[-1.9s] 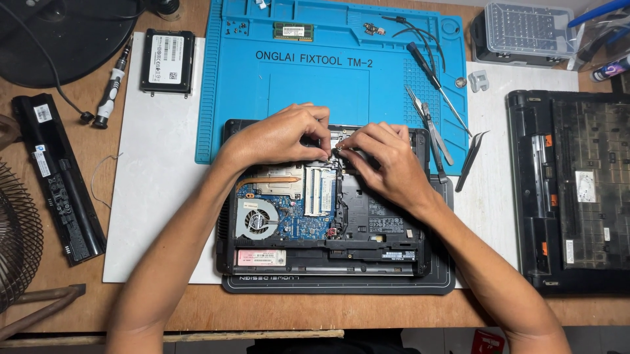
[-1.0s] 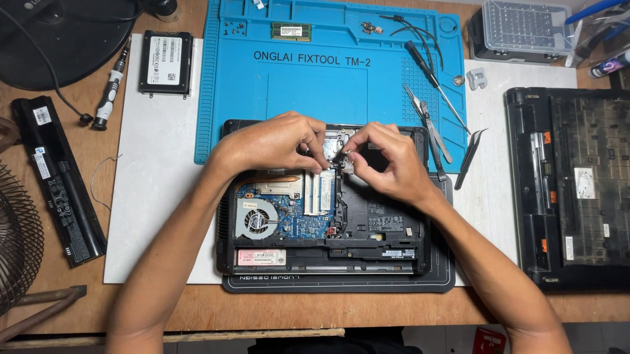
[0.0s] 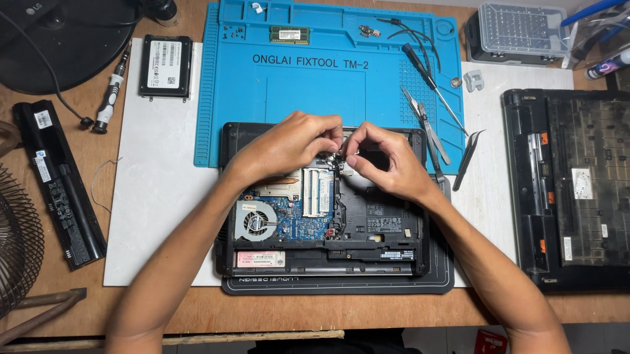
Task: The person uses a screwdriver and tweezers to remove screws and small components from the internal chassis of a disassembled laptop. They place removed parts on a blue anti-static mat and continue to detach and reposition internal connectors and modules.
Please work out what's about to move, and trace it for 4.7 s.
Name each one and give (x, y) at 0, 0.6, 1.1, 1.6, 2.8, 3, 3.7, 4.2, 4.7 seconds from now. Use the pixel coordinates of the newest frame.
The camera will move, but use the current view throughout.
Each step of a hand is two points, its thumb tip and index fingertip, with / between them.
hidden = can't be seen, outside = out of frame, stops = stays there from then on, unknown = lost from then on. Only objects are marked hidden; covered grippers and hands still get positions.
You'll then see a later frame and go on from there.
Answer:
thin black laptop wires: (340, 162) (339, 163) (341, 167) (341, 174) (343, 181) (342, 186) (344, 198) (341, 201) (355, 184)
left hand: (334, 144)/(338, 148) (341, 140)/(350, 138) (340, 170)/(343, 130) (334, 167)/(339, 155) (333, 163)/(339, 154) (336, 156)/(342, 147) (260, 142)/(263, 132) (259, 143)/(262, 136) (259, 142)/(263, 138)
right hand: (347, 157)/(346, 152) (345, 161)/(345, 134) (347, 166)/(346, 135) (340, 186)/(343, 181) (355, 214)/(350, 205) (349, 211)/(345, 205) (348, 212)/(351, 208) (346, 216)/(348, 209) (364, 159)/(352, 147)

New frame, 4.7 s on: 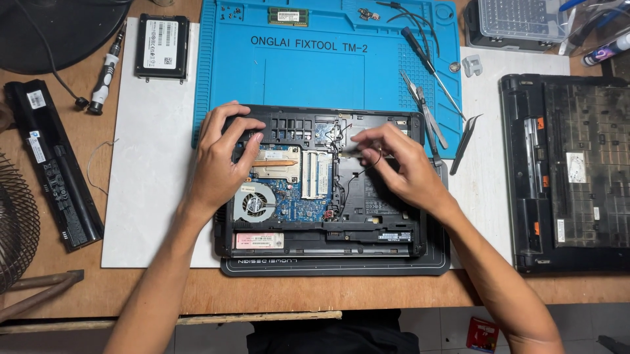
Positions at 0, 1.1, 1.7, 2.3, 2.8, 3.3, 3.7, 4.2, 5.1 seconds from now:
right hand: (363, 152)/(351, 140) (344, 144)/(338, 142) (347, 144)/(343, 145) (350, 152)/(348, 151) (349, 152)/(352, 154) (346, 151)/(349, 153) (340, 158)/(334, 153) (342, 158)/(340, 156) (341, 175)/(337, 167)

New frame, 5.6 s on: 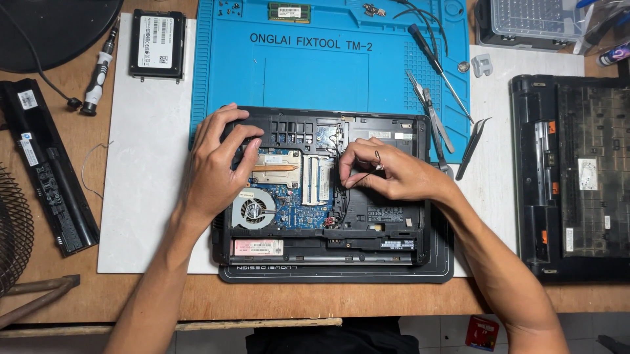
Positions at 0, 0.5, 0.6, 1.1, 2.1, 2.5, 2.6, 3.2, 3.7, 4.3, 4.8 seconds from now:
thin black laptop wires: (351, 185) (354, 186) (355, 187) (362, 200) (363, 216) (357, 191) (356, 189) (359, 185) stops
right hand: (342, 188)/(338, 177) (345, 205)/(336, 186) (348, 207)/(338, 188) (358, 222)/(354, 214) (359, 223)/(354, 220) (352, 148)/(342, 127) (342, 149)/(335, 124) (340, 161)/(340, 158) (345, 163)/(346, 163) (348, 165)/(352, 163) (341, 176)/(342, 173)

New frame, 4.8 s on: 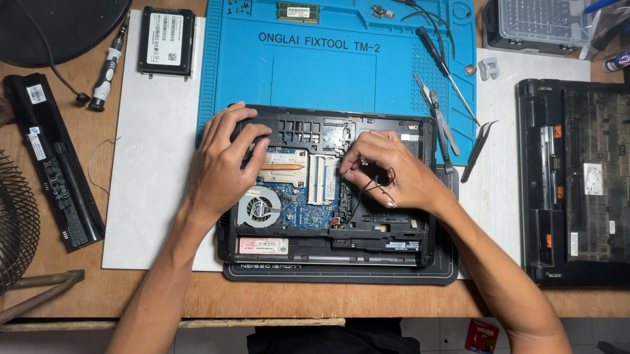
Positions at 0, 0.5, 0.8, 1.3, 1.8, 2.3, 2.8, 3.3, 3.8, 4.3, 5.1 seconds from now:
thin black laptop wires: (366, 186) (364, 186) (364, 183) (364, 184) (366, 183) (370, 184) (371, 184) (377, 200) (386, 222) (361, 197) (336, 199)
right hand: (346, 175)/(347, 172) (350, 179)/(349, 174) (346, 170)/(340, 169) (348, 163)/(345, 163) (351, 162)/(351, 165) (349, 186)/(345, 177) (350, 198)/(345, 182) (359, 215)/(352, 209) (361, 225)/(358, 219) (343, 219)/(346, 215) (350, 215)/(347, 212)

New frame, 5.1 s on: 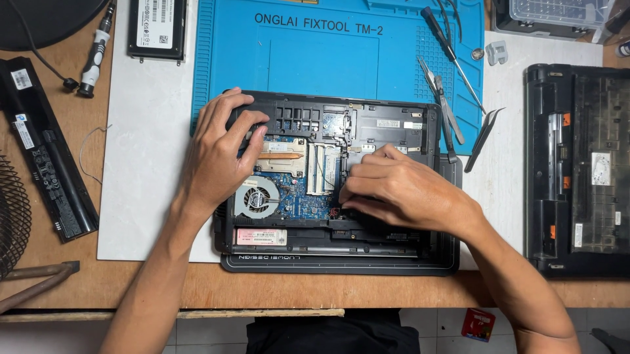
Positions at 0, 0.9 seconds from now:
thin black laptop wires: (337, 189) (372, 235)
right hand: (351, 205)/(347, 202) (365, 227)/(359, 219)

